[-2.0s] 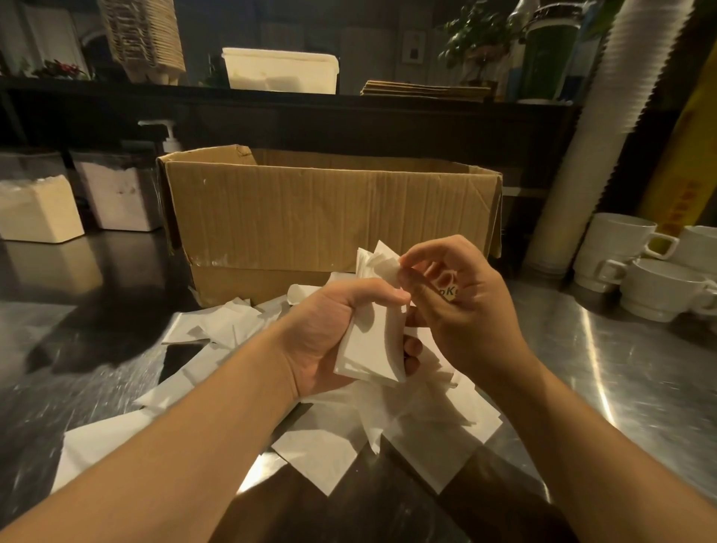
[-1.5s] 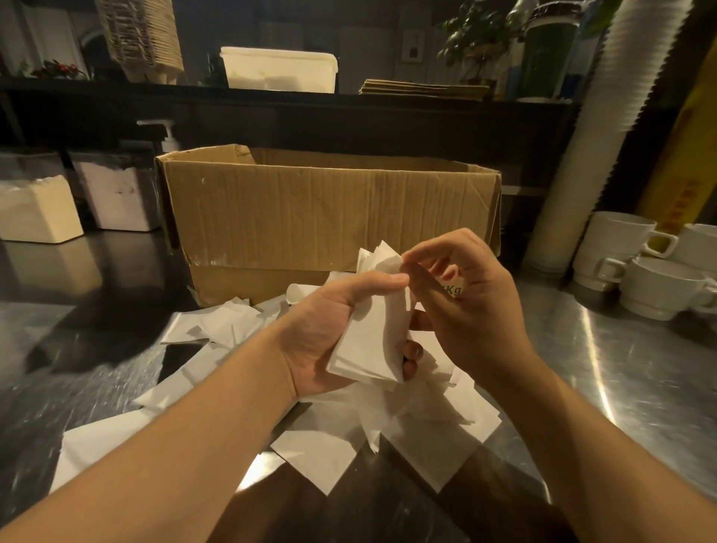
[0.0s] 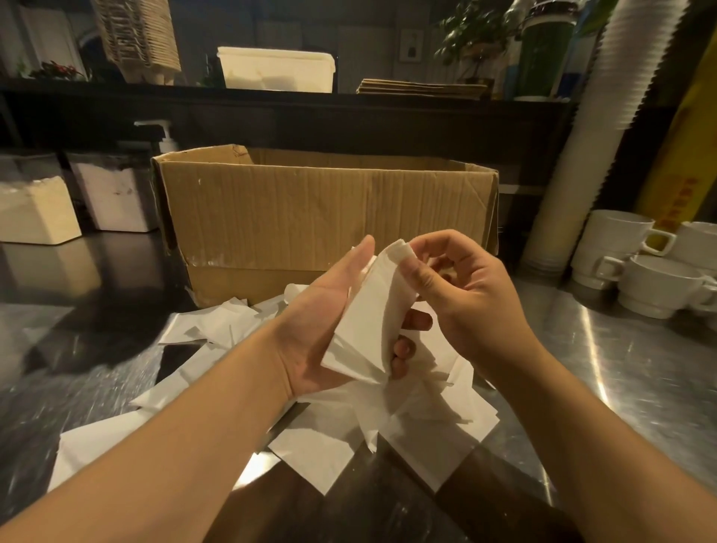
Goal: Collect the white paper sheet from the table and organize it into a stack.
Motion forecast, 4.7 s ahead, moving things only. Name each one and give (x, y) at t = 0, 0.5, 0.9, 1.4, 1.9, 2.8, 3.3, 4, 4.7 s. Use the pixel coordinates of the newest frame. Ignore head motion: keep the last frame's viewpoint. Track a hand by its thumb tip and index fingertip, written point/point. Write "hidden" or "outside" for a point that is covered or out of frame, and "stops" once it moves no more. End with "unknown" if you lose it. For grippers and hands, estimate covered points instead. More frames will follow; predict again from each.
stack of white paper sheets: (367, 322) (375, 328) (373, 337) (369, 336) (371, 335) (343, 289) (337, 285) (354, 306) (369, 327)
white paper sheet: hidden hidden hidden hidden hidden (377, 385) (372, 381) (399, 280) (384, 305)
left hand: (378, 243)/(432, 290) (372, 237)/(433, 276) (415, 319)/(425, 299) (408, 315)/(420, 297) (415, 325)/(424, 310) (360, 254)/(395, 260) (350, 247)/(387, 252) (372, 261)/(414, 277) (370, 250)/(425, 292)
right hand: (408, 261)/(404, 255) (402, 280)/(390, 270) (394, 276)/(374, 267) (387, 284)/(387, 278) (393, 280)/(392, 257) (400, 330)/(394, 327) (375, 382)/(354, 361) (400, 282)/(394, 269) (417, 257)/(413, 255)

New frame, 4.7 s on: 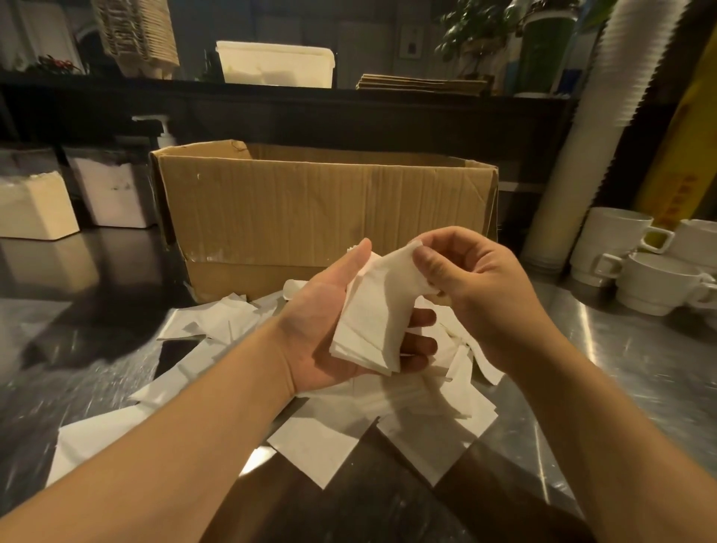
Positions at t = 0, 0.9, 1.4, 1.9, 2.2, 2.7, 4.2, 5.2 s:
stack of white paper sheets: (367, 322) (380, 329) (349, 291) (338, 283) (339, 283) (339, 285) (360, 306) (335, 286)
white paper sheet: (383, 300) (387, 332) hidden hidden hidden hidden hidden hidden
white paper sheet: hidden hidden hidden (391, 384) (391, 384) (389, 384) (378, 316) (400, 276)
left hand: (369, 245)/(424, 288) (408, 296)/(425, 296) (362, 248)/(391, 263) (344, 239)/(373, 254) (346, 239)/(373, 255) (346, 240)/(373, 256) (383, 253)/(427, 274) (348, 250)/(358, 242)
right hand: (416, 253)/(412, 250) (398, 262)/(397, 246) (402, 280)/(401, 281) (387, 395)/(361, 359) (388, 394)/(370, 368) (376, 378)/(365, 373) (401, 271)/(396, 263) (427, 264)/(423, 262)

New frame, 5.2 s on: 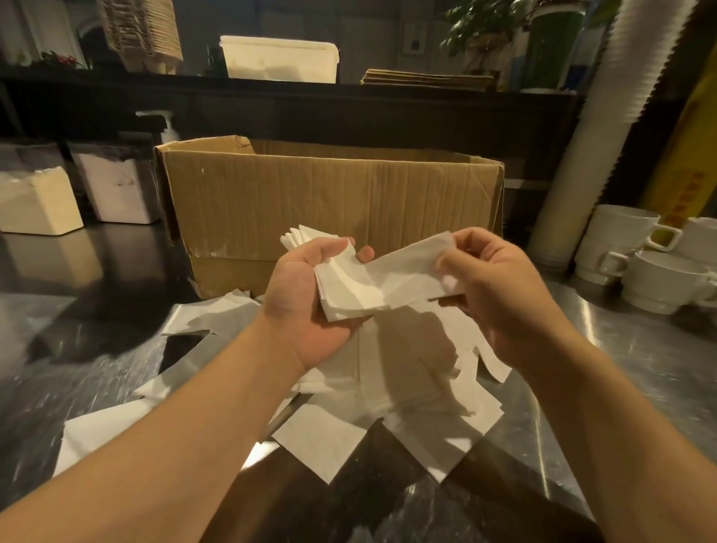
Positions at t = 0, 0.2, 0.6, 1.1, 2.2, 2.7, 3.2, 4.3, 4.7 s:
stack of white paper sheets: (339, 282) (353, 290) (374, 320) (377, 325) (378, 328) (378, 325) (375, 327) (353, 293) (351, 289)
white paper sheet: (406, 272) (445, 285) (393, 317) (388, 332) (388, 331) (388, 329) (383, 327) hidden hidden
small bunch of white paper sheets: hidden hidden hidden hidden hidden hidden hidden (417, 325) (424, 292)
left hand: (353, 246)/(363, 238) (375, 250)/(397, 252) (410, 270)/(439, 275) (420, 313)/(440, 293) (425, 306)/(436, 297) (419, 312)/(439, 300) (409, 264)/(428, 297) (376, 253)/(401, 265) (371, 249)/(398, 260)
right hand: (432, 260)/(429, 259) (453, 239)/(440, 234) (401, 272)/(396, 263) (400, 266)/(388, 254) (403, 271)/(398, 264) (404, 266)/(403, 260) (407, 268)/(394, 257) (415, 309)/(413, 301) (427, 275)/(429, 278)

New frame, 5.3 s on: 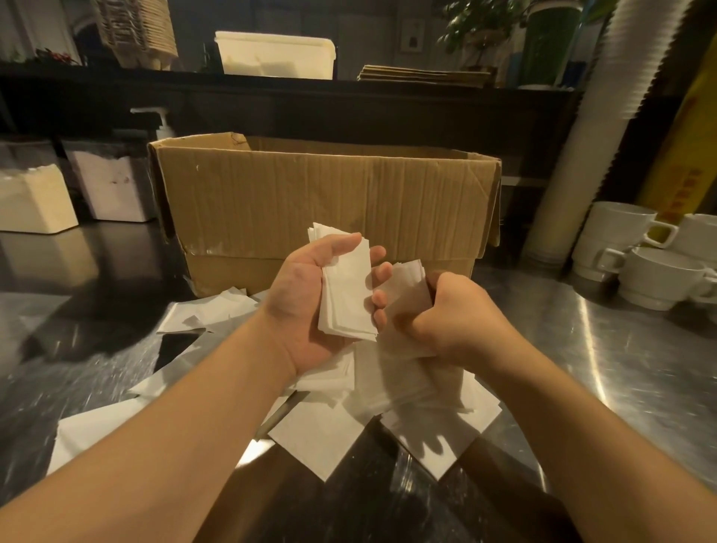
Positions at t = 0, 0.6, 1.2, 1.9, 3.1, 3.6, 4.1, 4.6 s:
stack of white paper sheets: (346, 287) (345, 285) (359, 301) (375, 309) hidden hidden (308, 243) (301, 246)
small bunch of white paper sheets: (406, 302) (430, 246) (401, 276) (386, 300) hidden hidden hidden hidden
folded white paper sheets: hidden hidden hidden hidden (382, 359) (382, 359) (365, 342) (398, 308)
left hand: (367, 247)/(392, 256) (361, 240)/(382, 253) (352, 224)/(408, 262) (394, 241)/(427, 278) unknown
right hand: (393, 324)/(404, 295) (429, 244)/(422, 241) (398, 262)/(399, 259) (398, 266)/(396, 268) (350, 329)/(363, 296) (318, 337)/(317, 337) (349, 309)/(347, 309) (403, 267)/(406, 258)

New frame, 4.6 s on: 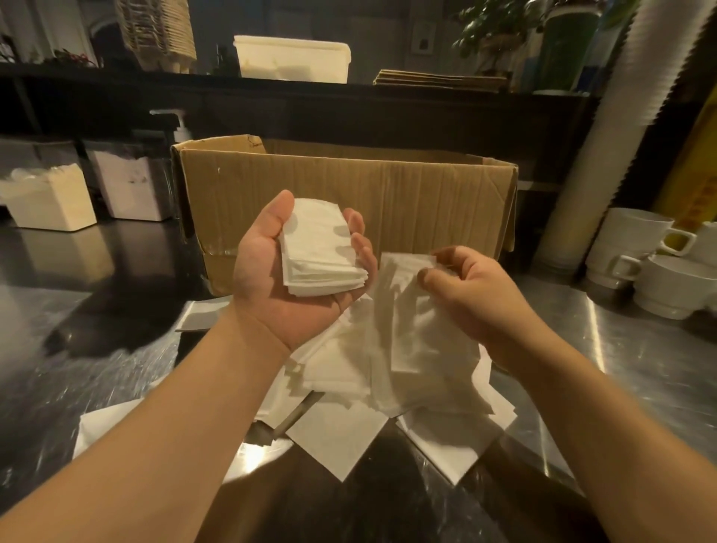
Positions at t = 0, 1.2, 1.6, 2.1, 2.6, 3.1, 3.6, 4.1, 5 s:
stack of white paper sheets: (319, 249) (342, 270) (342, 270) (369, 299) (368, 295) (375, 326) (385, 326) (385, 316) (389, 311)
folded white paper sheets: (412, 311) (433, 343) (445, 298) (419, 294) (402, 286) (444, 254) (431, 265) (416, 284) (417, 310)
left hand: (300, 194)/(351, 210) (335, 220)/(376, 240) (339, 220)/(371, 238) (395, 245)/(435, 262) (378, 258)/(417, 260) (409, 298)/(442, 300) (418, 317)/(454, 301) (399, 298)/(431, 281) (399, 308)/(435, 280)
right hand: (419, 271)/(421, 262) (426, 339)/(424, 318) (441, 276)/(425, 269) (417, 256)/(413, 257) (411, 279)/(405, 253) (470, 219)/(470, 210) (448, 235)/(441, 236) (435, 256)/(434, 230) (459, 223)/(420, 245)

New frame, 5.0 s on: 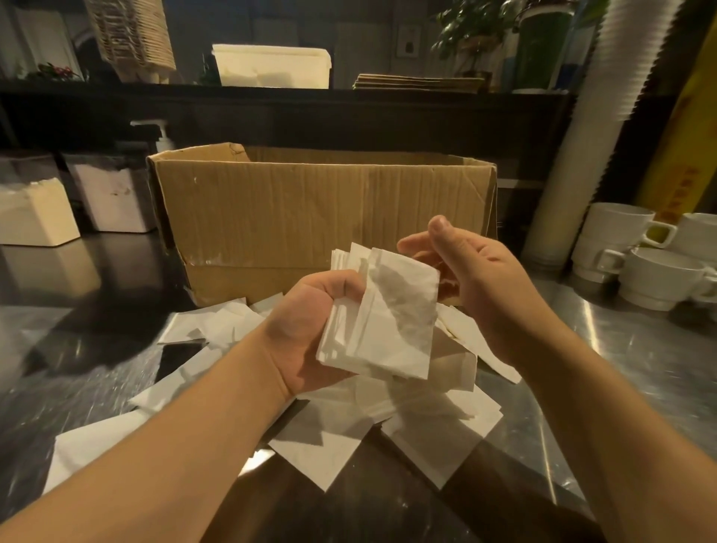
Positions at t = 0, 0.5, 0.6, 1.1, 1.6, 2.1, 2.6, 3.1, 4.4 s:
stack of white paper sheets: (370, 316) (377, 314) (377, 316) (377, 329) (358, 310) (356, 309) (352, 301) (353, 302) (347, 292)
folded white paper sheets: (398, 313) (398, 316) (398, 319) (393, 329) hidden hidden hidden hidden hidden
white paper sheet: hidden hidden hidden hidden (439, 359) (436, 338) (435, 289) (452, 245) (416, 297)
left hand: (378, 312)/(415, 282) (368, 244)/(429, 279) (369, 242)/(433, 281) (406, 294)/(421, 282) (377, 287)/(409, 279) (378, 286)/(406, 281) (368, 274)/(392, 271) (366, 276)/(394, 271) (356, 275)/(399, 260)
right hand: (433, 225)/(398, 248) (405, 265)/(401, 268) (404, 264)/(399, 268) (392, 265)/(388, 256) (414, 299)/(437, 313) (439, 350)/(420, 310) (436, 278)/(421, 266) (467, 222)/(462, 199) (388, 274)/(409, 264)

